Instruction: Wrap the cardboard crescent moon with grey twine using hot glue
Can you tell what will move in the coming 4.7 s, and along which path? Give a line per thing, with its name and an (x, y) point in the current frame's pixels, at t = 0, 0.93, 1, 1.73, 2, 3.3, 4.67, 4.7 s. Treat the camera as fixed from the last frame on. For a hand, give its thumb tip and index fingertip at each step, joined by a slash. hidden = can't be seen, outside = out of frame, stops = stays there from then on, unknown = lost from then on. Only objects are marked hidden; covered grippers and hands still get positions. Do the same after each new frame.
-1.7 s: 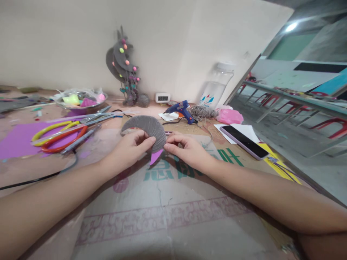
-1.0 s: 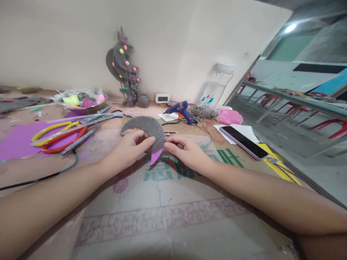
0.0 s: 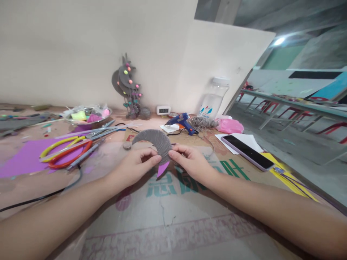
twine-wrapped cardboard crescent moon: (160, 139) (162, 136) (162, 136) (161, 138) (161, 137) (169, 129) (157, 141) (158, 140)
left hand: (162, 156)/(155, 168) (155, 152)/(156, 152) (155, 152)/(156, 152) (151, 145)/(156, 147) (152, 145)/(155, 147) (152, 154)/(156, 154) (159, 146)/(156, 160) (159, 145)/(155, 160)
right hand: (168, 153)/(168, 160) (171, 149)/(172, 156) (170, 149)/(171, 157) (170, 150)/(169, 156) (169, 150)/(169, 156) (176, 141)/(178, 150) (166, 152)/(171, 162) (166, 152)/(171, 162)

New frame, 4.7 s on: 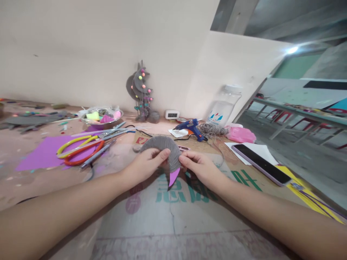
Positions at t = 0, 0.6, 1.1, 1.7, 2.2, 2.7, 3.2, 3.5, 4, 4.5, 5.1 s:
small pink metal thread snips: (184, 148) (184, 148) (184, 148) (179, 147) (188, 129) (181, 164) (181, 168) (179, 169) (178, 170) stops
right hand: (178, 157)/(181, 167) (179, 157)/(181, 167) (198, 134)/(197, 136) (177, 151)/(173, 147) (194, 131)/(190, 129) (185, 170)/(181, 159) (183, 173)/(182, 166) (183, 174)/(184, 167) (182, 175)/(183, 169) (183, 174)/(183, 167) (182, 177)/(182, 170)

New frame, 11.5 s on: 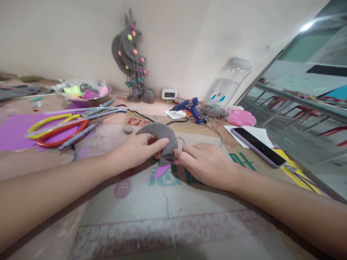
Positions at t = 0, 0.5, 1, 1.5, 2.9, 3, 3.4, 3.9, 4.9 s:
small pink metal thread snips: (172, 157) (174, 157) (173, 157) (172, 155) (179, 156) (179, 156) (176, 161) (174, 160) (172, 158)
right hand: (182, 160)/(179, 158) (179, 161)/(180, 154) (178, 162)/(180, 157) (181, 158)/(179, 154) (181, 161)/(179, 150) (182, 161)/(178, 150) (179, 165)/(175, 152) (178, 161)/(176, 154) (181, 160)/(177, 157)

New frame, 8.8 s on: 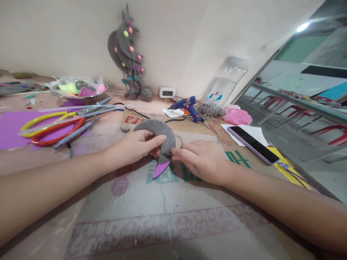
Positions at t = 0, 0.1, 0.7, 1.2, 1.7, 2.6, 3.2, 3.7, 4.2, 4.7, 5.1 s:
twine-wrapped cardboard crescent moon: (165, 130) (165, 130) (165, 130) (165, 130) (165, 130) (164, 126) (164, 124) (171, 119) (171, 115) (153, 110) (155, 110)
small pink metal thread snips: (170, 154) (170, 155) (173, 154) (171, 154) (170, 154) (184, 124) (182, 132) stops
left hand: (168, 138)/(158, 154) (168, 138)/(158, 154) (168, 137)/(157, 153) (167, 137)/(157, 154) (167, 137)/(158, 155) (166, 129)/(163, 143) (164, 126)/(162, 138) (169, 135)/(162, 147) (165, 131)/(163, 138) (158, 125)/(157, 129) (159, 123)/(159, 129)
right hand: (177, 158)/(175, 155) (177, 158)/(177, 155) (176, 157)/(172, 150) (174, 158)/(173, 152) (174, 158)/(173, 154) (189, 130)/(185, 118) (177, 145)/(176, 151) (184, 132)/(181, 136) (177, 149)/(166, 140) (193, 138)/(187, 129) (200, 120)/(201, 118)

